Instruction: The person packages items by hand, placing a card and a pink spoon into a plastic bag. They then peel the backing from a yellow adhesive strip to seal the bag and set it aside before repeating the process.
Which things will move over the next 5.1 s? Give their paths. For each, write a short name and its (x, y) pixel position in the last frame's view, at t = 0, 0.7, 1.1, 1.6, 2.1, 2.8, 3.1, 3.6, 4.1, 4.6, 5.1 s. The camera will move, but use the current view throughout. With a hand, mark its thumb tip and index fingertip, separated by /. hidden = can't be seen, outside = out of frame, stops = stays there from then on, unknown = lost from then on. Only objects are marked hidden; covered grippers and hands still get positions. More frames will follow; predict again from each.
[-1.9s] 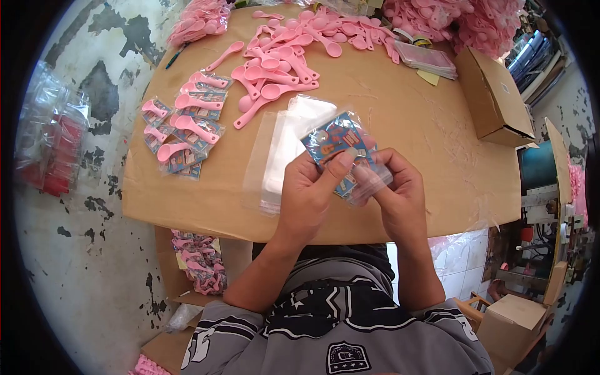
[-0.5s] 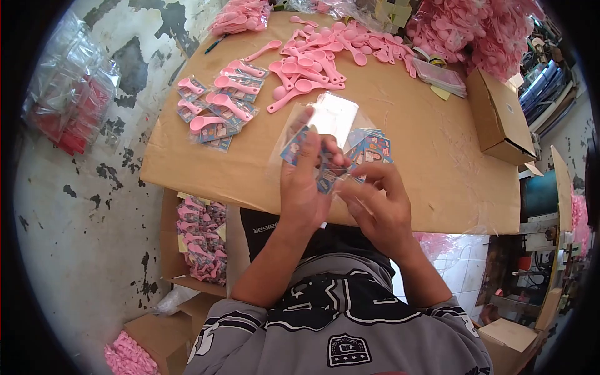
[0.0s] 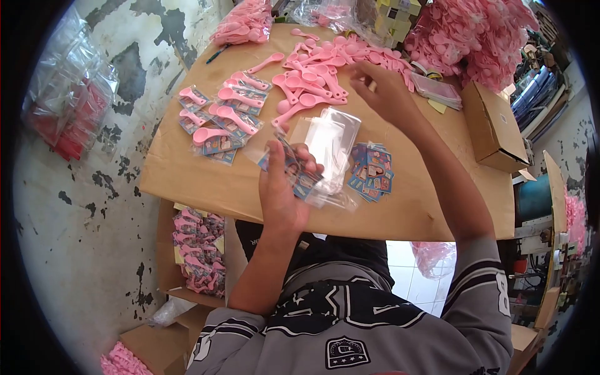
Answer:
blue picture card: (292, 172) (294, 171) (275, 166) (255, 145) (294, 145) (338, 158) (384, 170) (349, 185) (365, 190) (372, 193) (381, 195)
clear plastic bag: (304, 178) (301, 176) (284, 173) (265, 148) (309, 154) (346, 170) (397, 174) (351, 173) (367, 178) (376, 180) (383, 185)
pink plastic spoon: hidden (371, 99) (385, 106) (407, 131) (317, 158) (329, 145) (378, 166) (343, 211) hidden hidden hidden
left hand: (270, 141)/(288, 127) (272, 145)/(294, 135) (251, 141)/(272, 127) (218, 132)/(237, 116) (257, 130)/(282, 112) (328, 123)/(348, 116) (321, 130)/(344, 124) (357, 162)/(353, 136) (368, 177)/(368, 131) (379, 181)/(374, 143) (387, 184)/(383, 150)
right hand: (354, 84)/(352, 71) (357, 87)/(356, 76) (377, 92)/(371, 71) (428, 130)/(429, 127) (363, 176)/(358, 165) (373, 174)/(367, 147) (380, 183)/(379, 160) (385, 158)/(395, 135) (378, 148)/(380, 135) (390, 156)/(395, 142) (439, 143)/(442, 140)

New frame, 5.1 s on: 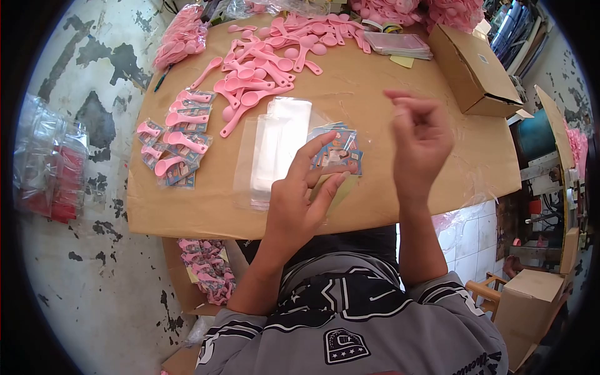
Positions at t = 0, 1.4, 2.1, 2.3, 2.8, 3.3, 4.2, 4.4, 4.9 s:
blue picture card: (336, 190) (310, 176) (162, 129) hidden hidden hidden hidden hidden hidden
clear plastic bag: (336, 178) (309, 174) (162, 127) hidden hidden hidden hidden hidden hidden
blue picture card: hidden hidden (340, 154) (340, 152) (345, 143) (373, 129) (309, 174) (310, 161) (289, 148)
clear plastic bag: hidden hidden hidden hidden (279, 152) (254, 135) (271, 139) (284, 149) (300, 157)
left hand: (340, 176)/(327, 136) (299, 178)/(281, 139) (189, 149)/(185, 129) (193, 134)/(190, 121) (285, 161)/(286, 143) (258, 133)/(262, 122) (278, 141)/(284, 127) (282, 142)/(287, 127) (298, 148)/(298, 121)
right hand: (396, 110)/(398, 105) (331, 165)/(336, 145) (369, 151)/(377, 143) (343, 165)/(368, 155) (351, 160)/(373, 159) (376, 136)/(381, 138) (326, 175)/(321, 164) (334, 165)/(333, 156) (318, 159)/(315, 153)

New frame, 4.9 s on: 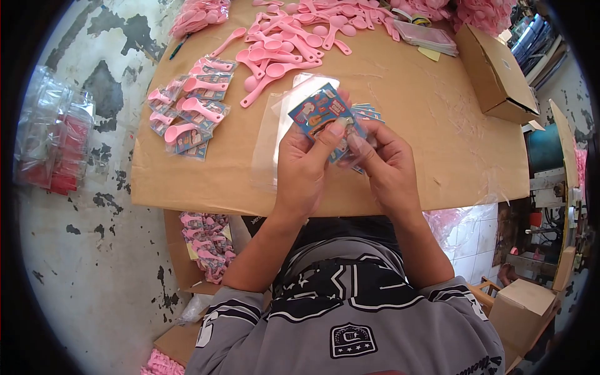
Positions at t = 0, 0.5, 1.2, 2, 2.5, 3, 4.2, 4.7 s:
blue picture card: (325, 120) (314, 142) (295, 142) (221, 160) (151, 301) (256, 303) (318, 142) (338, 153)
clear plastic bag: (335, 131) (317, 147) (306, 150) (227, 163) (161, 295) (247, 297) (327, 150) (345, 167)
pink plastic spoon: hidden hidden hidden hidden (345, 33) (391, 54) (309, 131) (333, 139)
left hand: (336, 120)/(335, 94) (300, 108)/(299, 77) (293, 118)/(308, 104) (197, 140)/(206, 108) outside/(188, 168) outside/(315, 149) (290, 119)/(321, 101) (328, 120)/(355, 109)
right hand: (354, 135)/(349, 129) (341, 154)/(342, 152) (318, 157)/(341, 148) (322, 39)/(331, 40) (349, 45)/(349, 35) (408, 59)/(408, 49) (343, 170)/(360, 145) (362, 165)/(347, 149)

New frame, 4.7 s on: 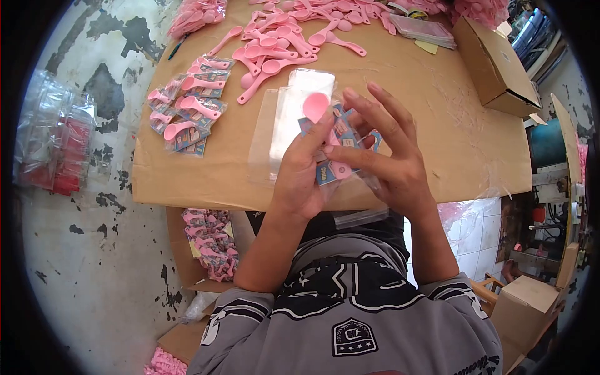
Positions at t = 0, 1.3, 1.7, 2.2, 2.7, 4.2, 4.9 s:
blue picture card: (330, 145) (358, 171) (358, 177) (341, 166) (347, 159) (366, 155) (190, 96)
clear plastic bag: (337, 159) (361, 158) (359, 164) (344, 155) (347, 156) (366, 153) (190, 94)
pink plastic spoon: (325, 131) hidden hidden (335, 193) (350, 132) (370, 133) (191, 90)
left hand: (319, 112)/(348, 101) (367, 167)/(369, 110) (369, 175)/(371, 118) (349, 154)/(351, 127) (349, 141)/(352, 120) (339, 170)/(345, 151) (215, 115)/(210, 108)
right hand: (356, 157)/(339, 140) (398, 122)/(400, 109) (398, 123)/(404, 112) (489, 106)/(480, 92) (377, 138)/(373, 130) (375, 159)/(383, 130) (436, 128)/(441, 116)

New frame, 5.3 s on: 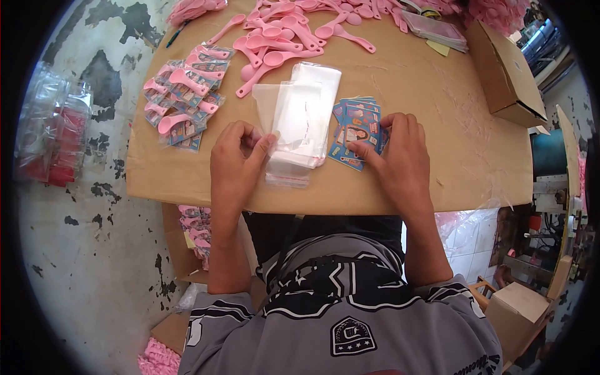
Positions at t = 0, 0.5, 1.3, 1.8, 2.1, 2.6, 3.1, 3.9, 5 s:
blue picture card: (361, 128) (357, 118) (354, 110) (355, 107) (376, 106) (337, 132) (356, 132) (348, 134) (259, 127)
clear plastic bag: (270, 117) (242, 109) (243, 117) (238, 125) (229, 130) (276, 115) (312, 113) (337, 131) (271, 138)
left hand: (273, 137)/(255, 143) (242, 127)/(239, 128) (247, 131)/(247, 125) (243, 131)/(236, 119) (233, 129)/(231, 123) (281, 107)/(281, 94) (328, 113)/(326, 100) (314, 119)/(308, 76) (264, 108)/(270, 89)
right hand: (354, 144)/(387, 129) (353, 133)/(380, 118) (361, 120)/(389, 97) (359, 125)/(375, 101) (384, 111)/(385, 108) (359, 144)/(351, 137) (378, 148)/(373, 134) (360, 152)/(357, 145) (314, 165)/(322, 133)

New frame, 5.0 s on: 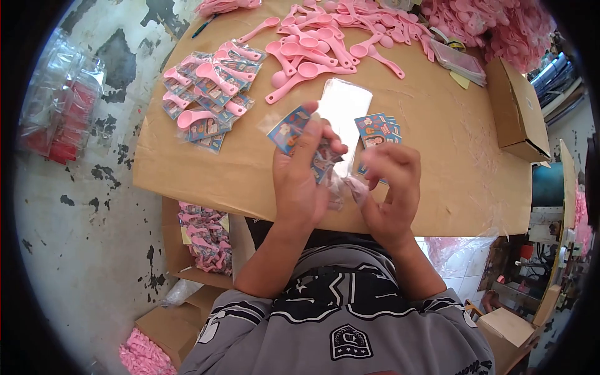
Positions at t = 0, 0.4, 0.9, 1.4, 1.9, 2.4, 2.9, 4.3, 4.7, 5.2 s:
blue picture card: (303, 142) (253, 140) (224, 143) (280, 132) (331, 144) (337, 148) (350, 153) (363, 163) (404, 182) (385, 189)
clear plastic bag: (311, 155) (266, 152) (241, 155) (295, 144) (341, 155) (348, 159) (357, 163) (369, 189) (424, 202) (390, 167)
pink plastic spoon: (384, 61) (384, 61) (395, 71) (335, 166) (346, 165) (350, 167) (339, 145) (353, 154) (404, 173) (387, 156)
left hand: (309, 124)/(312, 104) (231, 119)/(249, 103) (198, 131)/(215, 108) (251, 113)/(276, 94) (306, 119)/(332, 105) (319, 123)/(340, 107) (344, 132)/(360, 116) (365, 133)/(385, 124) (356, 135)/(375, 126) (394, 165)/(389, 130)
right hand: (347, 185)/(365, 158) (409, 132)/(405, 116) (409, 81)/(405, 68) (371, 193)/(361, 178) (384, 189)/(380, 174) (376, 206)/(379, 180) (374, 189)/(394, 160) (409, 178)/(397, 163) (409, 198)/(412, 174) (407, 171)/(428, 132)

